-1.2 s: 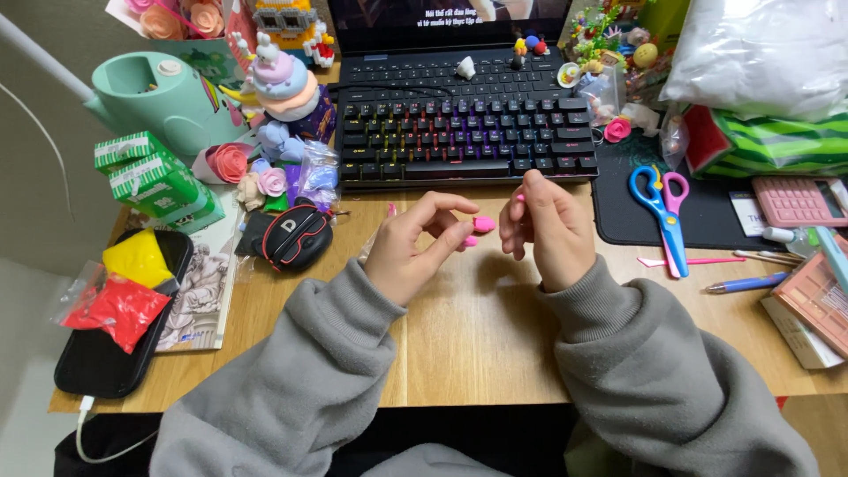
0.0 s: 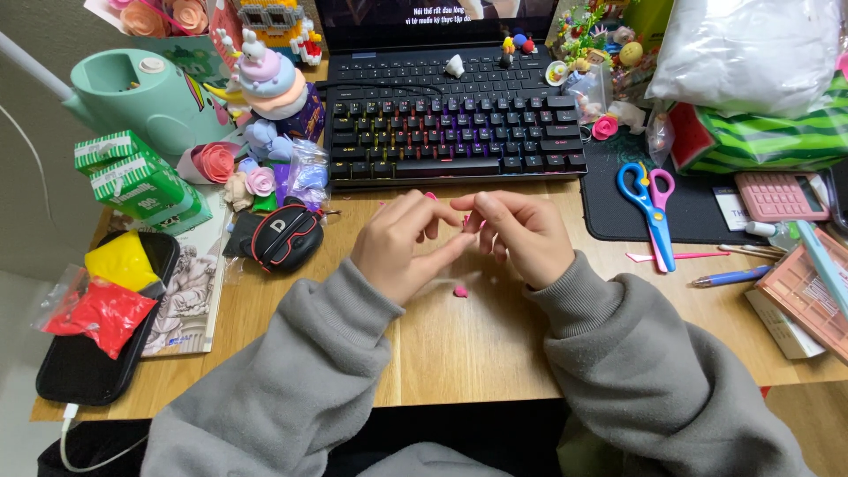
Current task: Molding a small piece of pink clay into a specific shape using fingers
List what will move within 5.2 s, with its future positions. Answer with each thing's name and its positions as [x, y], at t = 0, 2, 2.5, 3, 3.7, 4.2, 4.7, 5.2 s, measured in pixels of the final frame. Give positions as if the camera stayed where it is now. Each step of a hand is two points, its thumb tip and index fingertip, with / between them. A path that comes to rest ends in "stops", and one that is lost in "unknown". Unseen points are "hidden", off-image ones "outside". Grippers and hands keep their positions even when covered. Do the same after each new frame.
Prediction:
small flattened pink clay piece: hidden hidden hidden hidden [461, 211] [479, 197] [496, 185] [480, 201]
small pink clay lump: [460, 291] [460, 291] [460, 291] [460, 291] [460, 291] [460, 291] [458, 261] [457, 226]
left hand: [471, 241]/[459, 225] [464, 226]/[446, 226] [465, 224]/[457, 217] [453, 211]/[464, 191] [445, 208]/[448, 164] [469, 223]/[466, 184] [472, 290]/[471, 265] [464, 236]/[466, 220]

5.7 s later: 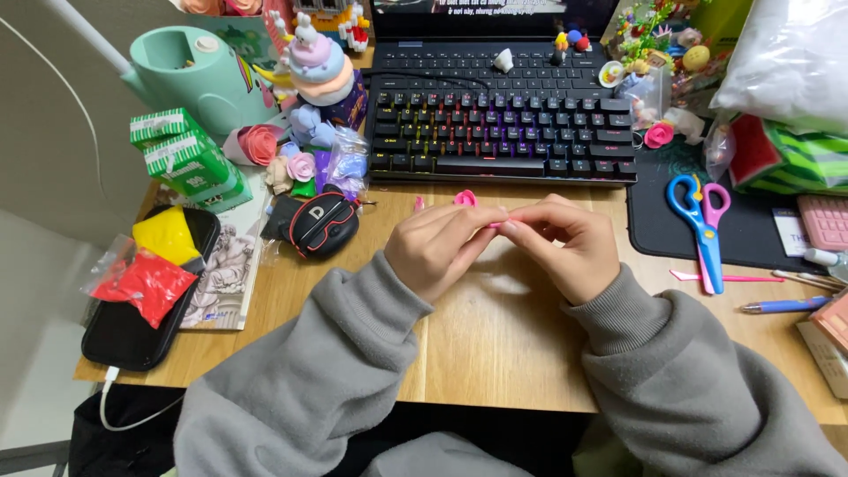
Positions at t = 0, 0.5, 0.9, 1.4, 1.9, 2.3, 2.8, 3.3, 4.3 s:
small flattened pink clay piece: [501, 224] [502, 225] [503, 227] [548, 188] hidden hidden hidden hidden hidden
small pink clay lump: [493, 227] [494, 226] [494, 228] [494, 254] [494, 278] stops
left hand: [496, 223]/[505, 217] [496, 223]/[506, 218] [497, 223]/[509, 219] [517, 246]/[526, 234] [505, 285]/[505, 267] [517, 246]/[521, 222] [513, 233]/[518, 213] [510, 230]/[493, 237] [514, 232]/[517, 204]
right hand: [504, 224]/[506, 216] [507, 221]/[500, 219] [506, 228]/[507, 225] [556, 182]/[534, 176] [545, 193]/[534, 181] [547, 191]/[529, 220] [511, 223]/[505, 232] [519, 213]/[510, 235] [525, 211]/[520, 213]

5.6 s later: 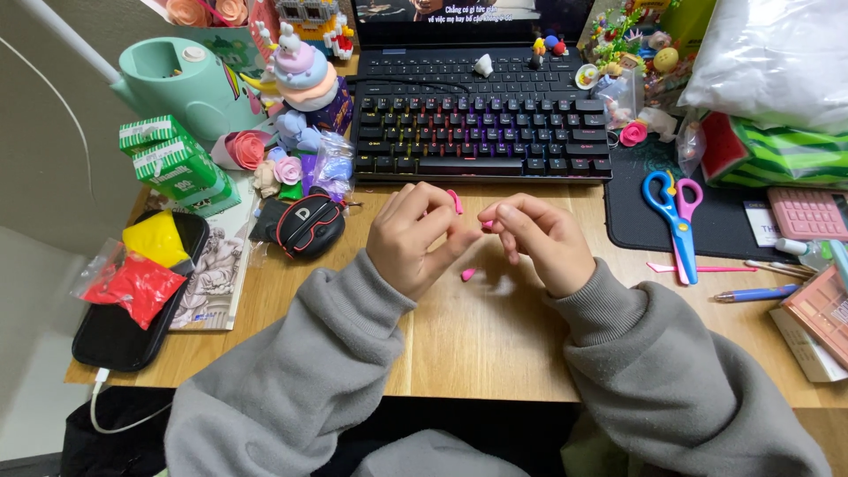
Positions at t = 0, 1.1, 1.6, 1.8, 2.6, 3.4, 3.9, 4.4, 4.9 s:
left hand: [481, 229]/[456, 235] [478, 219]/[482, 207] [479, 219]/[481, 207] [483, 221]/[481, 200] [481, 222]/[488, 220] stops
right hand: [502, 207]/[487, 217] [485, 224]/[476, 216] [485, 223]/[478, 213] [493, 215]/[485, 210] [492, 218]/[485, 205] [493, 222]/[488, 213] [498, 215]/[492, 208] [487, 223]/[484, 204] [493, 223]/[487, 213]

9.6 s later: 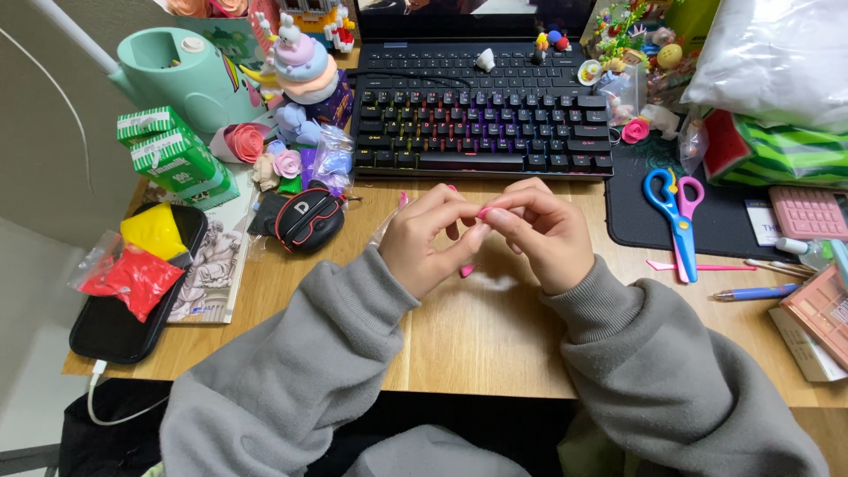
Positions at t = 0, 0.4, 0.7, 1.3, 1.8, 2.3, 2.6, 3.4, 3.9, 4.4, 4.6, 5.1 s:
small flattened pink clay piece: [482, 212] [483, 216] [486, 212] [485, 216] [489, 213] [487, 208] [472, 200] [467, 193] [463, 188] [461, 192] [474, 191] [487, 212]
left hand: [486, 225]/[489, 217] [479, 221]/[484, 221] [485, 224]/[492, 218] [488, 231]/[495, 220] [481, 219]/[487, 216] [485, 215]/[488, 195] [473, 204]/[476, 192] [469, 196]/[466, 190] [466, 193]/[463, 188] [468, 197]/[467, 188] [453, 196]/[473, 187] [482, 227]/[492, 203]
right hand: [491, 213]/[491, 205] [486, 218]/[488, 201] [493, 214]/[492, 205] [494, 214]/[494, 205] [493, 218]/[495, 202] [493, 211]/[492, 206] [501, 205]/[496, 197] [511, 204]/[502, 196] [508, 207]/[498, 199] [502, 209]/[492, 202] [504, 203]/[488, 200] [494, 211]/[488, 209]

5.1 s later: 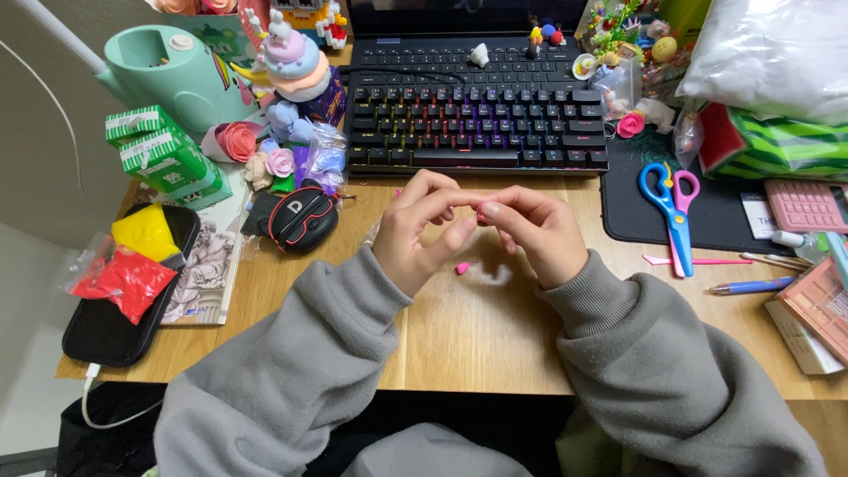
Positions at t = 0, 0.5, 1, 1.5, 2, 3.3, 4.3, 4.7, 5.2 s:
left hand: [474, 223]/[484, 200] [482, 224]/[477, 206] [486, 226]/[485, 205] [486, 220]/[487, 193] [474, 208]/[482, 198] [479, 220]/[483, 207] [472, 212]/[479, 208] [476, 224]/[477, 218] [471, 214]/[479, 211]
right hand: [487, 207]/[481, 206] [489, 202]/[489, 202] [491, 202]/[489, 194] [487, 203]/[485, 181] [479, 213]/[487, 186] [485, 208]/[484, 199] [481, 211]/[482, 197] [481, 213]/[483, 202] [473, 220]/[477, 191]

